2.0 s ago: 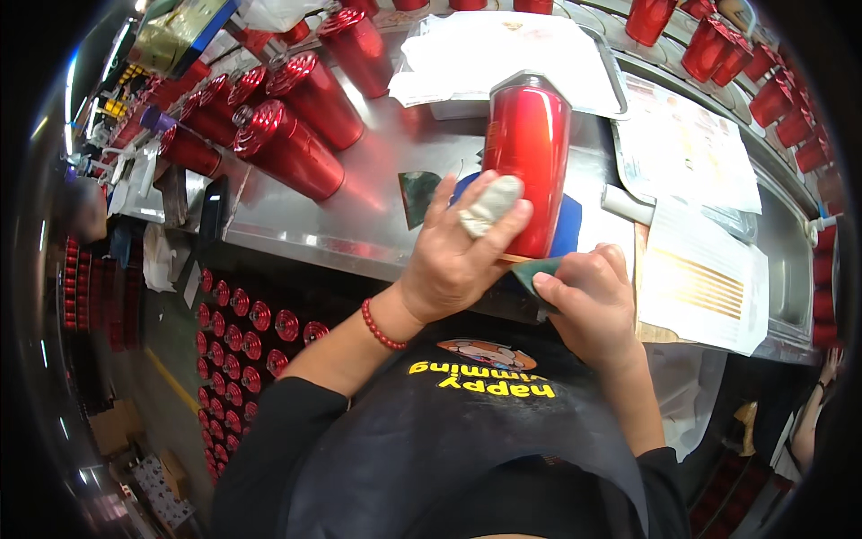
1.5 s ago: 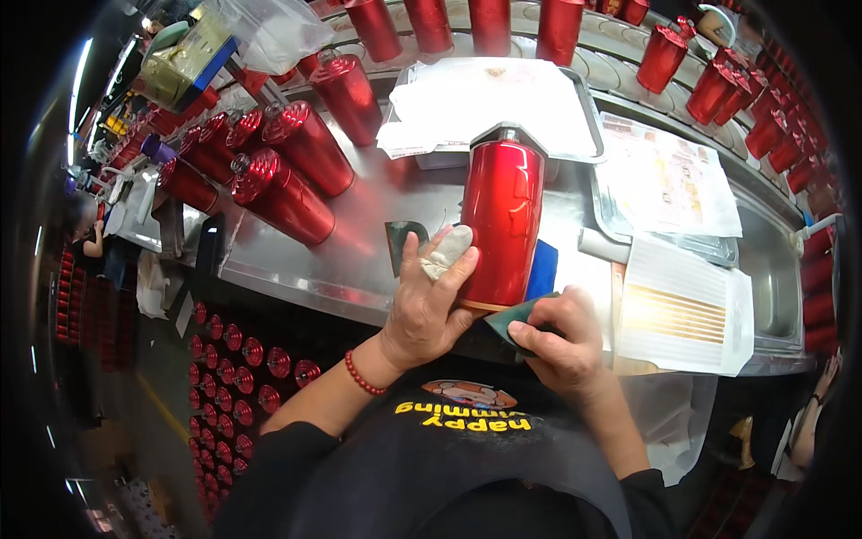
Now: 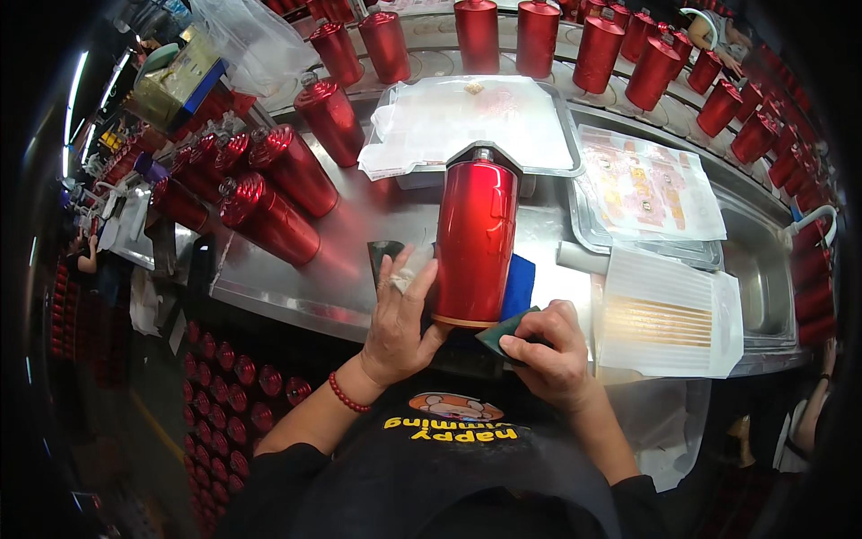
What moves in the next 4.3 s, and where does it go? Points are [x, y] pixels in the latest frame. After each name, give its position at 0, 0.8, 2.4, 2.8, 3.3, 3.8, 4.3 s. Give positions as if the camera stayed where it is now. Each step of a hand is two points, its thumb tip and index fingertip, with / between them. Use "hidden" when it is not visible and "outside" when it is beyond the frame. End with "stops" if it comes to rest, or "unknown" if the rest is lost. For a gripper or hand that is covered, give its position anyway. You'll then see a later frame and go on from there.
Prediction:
red bottle: [475, 240] [458, 251] [479, 250] [480, 244] stops
decal with gold characters: hidden [668, 199] [622, 157] [600, 164] [495, 238] [484, 237] [481, 241]
left hand: [461, 321]/[447, 263] [446, 336]/[412, 264] [475, 337]/[434, 246] [480, 328]/[440, 236] [465, 323]/[445, 230] [469, 302]/[479, 240] [466, 306]/[473, 240]
right hand: [508, 349]/[505, 343] [704, 238]/[694, 226] [644, 130]/[652, 128] [646, 126]/[651, 128] [497, 183]/[508, 182] [493, 184]/[508, 180] [508, 169]/[516, 160]

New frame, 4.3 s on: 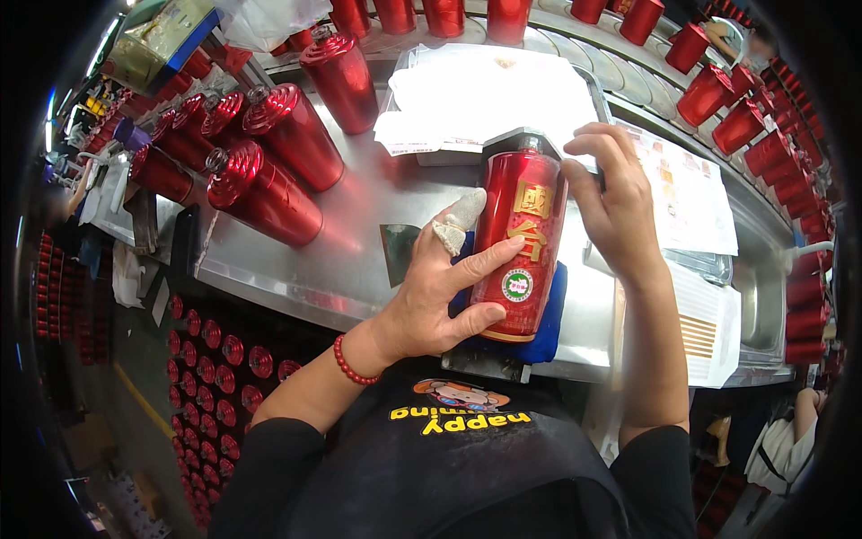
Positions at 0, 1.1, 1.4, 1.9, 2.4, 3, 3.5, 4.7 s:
left hand: [502, 313]/[514, 240] [476, 276]/[482, 201] [473, 269]/[483, 204] [472, 274]/[479, 202] [509, 294]/[517, 210] [523, 265]/[533, 177] [520, 261]/[528, 168] [494, 312]/[496, 197]
right hand: [562, 166]/[571, 157] [537, 280]/[550, 207] [531, 284]/[546, 210] [534, 287]/[548, 212] [530, 287]/[539, 213] [538, 250]/[544, 181] [542, 243]/[563, 168] [527, 319]/[556, 219]

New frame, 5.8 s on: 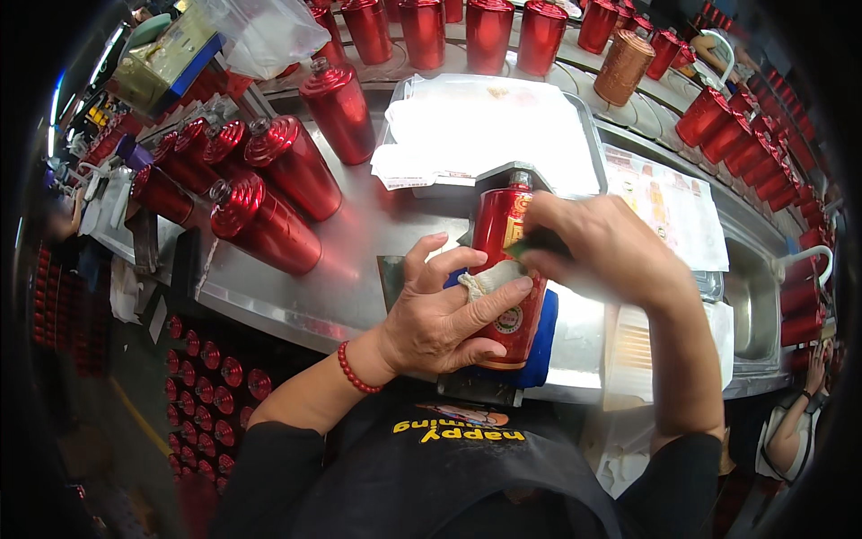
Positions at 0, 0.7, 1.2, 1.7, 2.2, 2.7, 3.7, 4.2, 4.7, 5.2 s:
green scraper: [536, 245] [582, 208] [587, 231] [532, 204] [503, 317] [586, 213] [578, 300] [506, 369] [545, 298] [539, 337]
dark green scraper: [391, 278] [391, 278] [391, 278] [391, 278] [391, 278] [391, 278] [410, 281] [390, 263] [485, 291] [457, 319]
left hand: [506, 352]/[522, 284] [511, 283]/[530, 230] [516, 281]/[529, 223] [491, 343]/[476, 258] [493, 360]/[462, 272] [496, 364]/[463, 273] [421, 300]/[402, 247] [376, 262]/[383, 232] [492, 284]/[487, 257] [462, 309]/[456, 280]
right hand: [538, 258]/[541, 228] [569, 207]/[578, 190] [577, 225]/[586, 215] [525, 218]/[523, 198] [513, 318]/[514, 308] [566, 217]/[572, 200] [554, 308]/[566, 289] [512, 379]/[511, 362] [543, 281]/[555, 266] [542, 321]/[549, 302]

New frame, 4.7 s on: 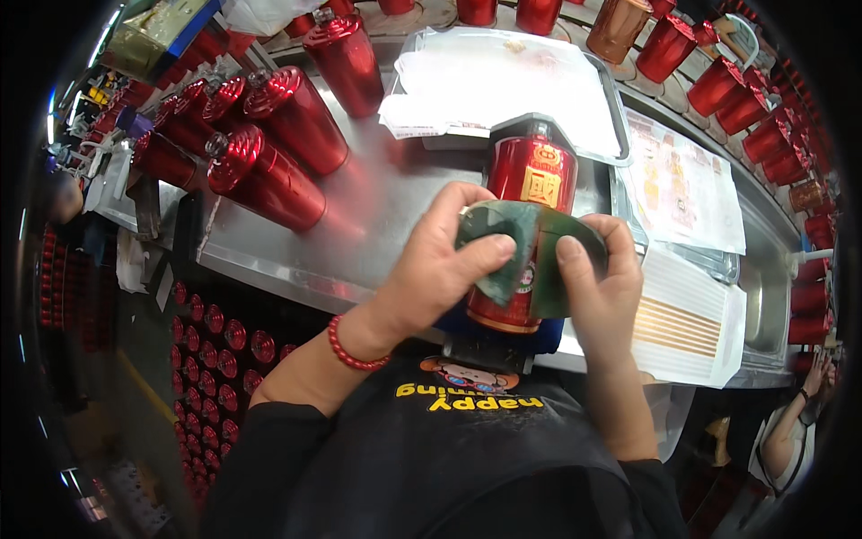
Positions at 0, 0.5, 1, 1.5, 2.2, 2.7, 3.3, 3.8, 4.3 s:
green scraper: [563, 259] [554, 301] [575, 296] [568, 273] [567, 252] [584, 257] [599, 267] [600, 277] [599, 278]
dark green scraper: [500, 245] [471, 267] [450, 257] [472, 244] [488, 223] [452, 229] hidden hidden hidden
left hand: [507, 240]/[502, 211] [473, 266]/[468, 234] [452, 250]/[448, 222] [470, 243]/[467, 212] [492, 218]/[489, 185] [455, 219]/[453, 192] [537, 200]/[568, 153] [522, 292]/[555, 245] [526, 271]/[557, 221]
right hand: [563, 240]/[575, 225] [558, 283]/[566, 264] [580, 282]/[583, 261] [573, 257]/[575, 242] [568, 222]/[570, 218] [593, 237]/[590, 229] [612, 248]/[609, 243] [613, 256]/[609, 250] [609, 260]/[607, 253]

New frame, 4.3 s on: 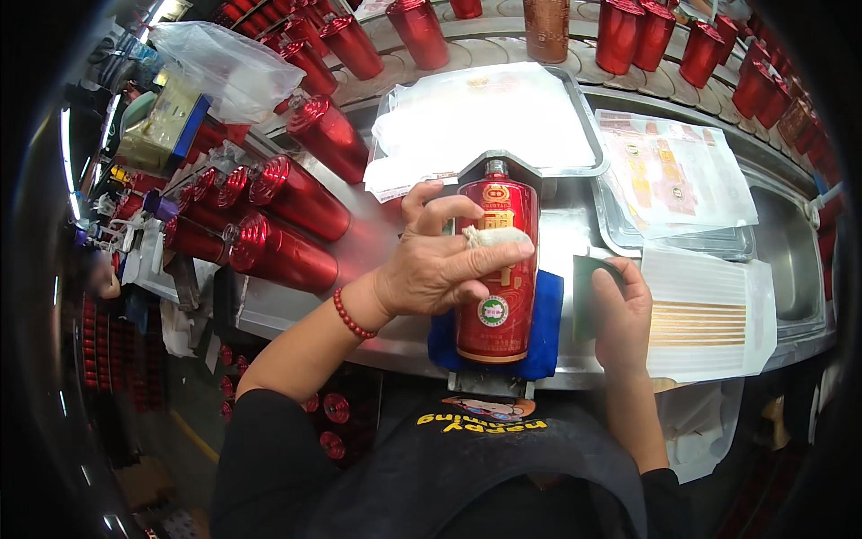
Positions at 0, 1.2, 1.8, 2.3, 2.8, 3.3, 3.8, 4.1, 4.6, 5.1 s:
red bottle: [496, 267] [497, 269] [499, 268] [496, 264] [498, 261] [503, 257] [507, 259] [506, 261] [507, 263] [529, 255]
green scraper: [590, 294] [578, 287] [573, 293] [583, 290] [552, 331] [522, 364] [560, 301] [553, 297] [573, 312] [613, 253]
left hand: [497, 305]/[526, 250] [490, 295]/[453, 209] [506, 263]/[474, 180] [505, 351]/[527, 304] [487, 348]/[447, 276] [500, 349]/[455, 268] [506, 348]/[457, 264] [512, 350]/[461, 266] [511, 359]/[481, 278] [497, 141]/[524, 162]
right hand: [596, 274]/[595, 267] [572, 281]/[579, 277] [570, 283]/[576, 280] [580, 284]/[586, 281] [531, 349]/[532, 327] [512, 360]/[504, 345] [543, 282]/[548, 286] [523, 293]/[532, 280] [543, 326]/[553, 308] [596, 252]/[596, 247]

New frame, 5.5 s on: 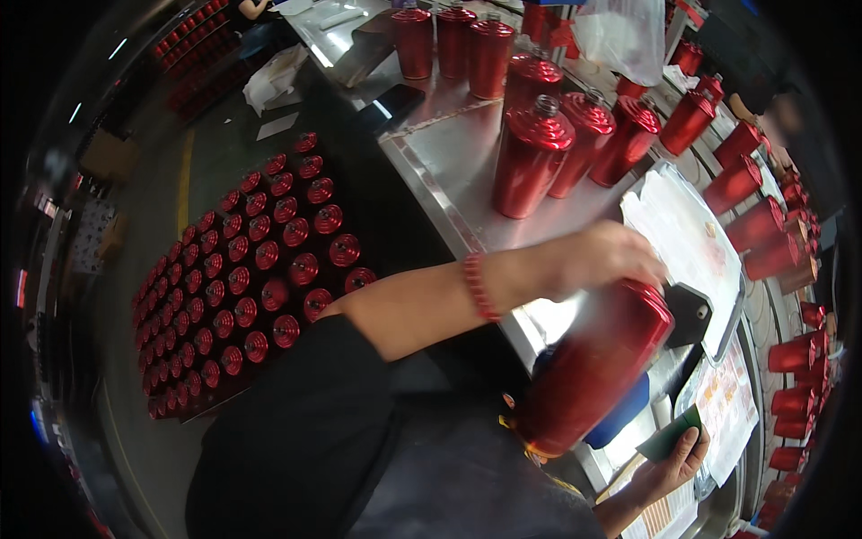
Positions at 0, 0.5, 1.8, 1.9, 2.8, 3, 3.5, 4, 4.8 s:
red bottle: [593, 367] [439, 65] [449, 61] stops
red bottle: [529, 159] [529, 159] [635, 375] [641, 376] [643, 365] stops
green scraper: [669, 435] [662, 395] hidden hidden hidden hidden [640, 307] stops
white paper sheet: [684, 243] [684, 243] [684, 243] [684, 243] [684, 243] [684, 243] [684, 243] [667, 223] [673, 219]
left hand: [658, 269]/[659, 282] [442, 19]/[428, 19] [689, 271]/[688, 314] [692, 279]/[693, 321] [670, 307]/[673, 315] [672, 305]/[675, 312] [609, 217]/[599, 200] [619, 222]/[615, 231] [624, 223]/[613, 226]
right hand: [693, 433]/[690, 422] [680, 388]/[676, 382] [586, 425]/[662, 399] [587, 425]/[663, 403] [707, 233]/[715, 226] [711, 236]/[717, 226] [695, 237]/[695, 227] [644, 237]/[648, 227] [634, 242]/[643, 231]

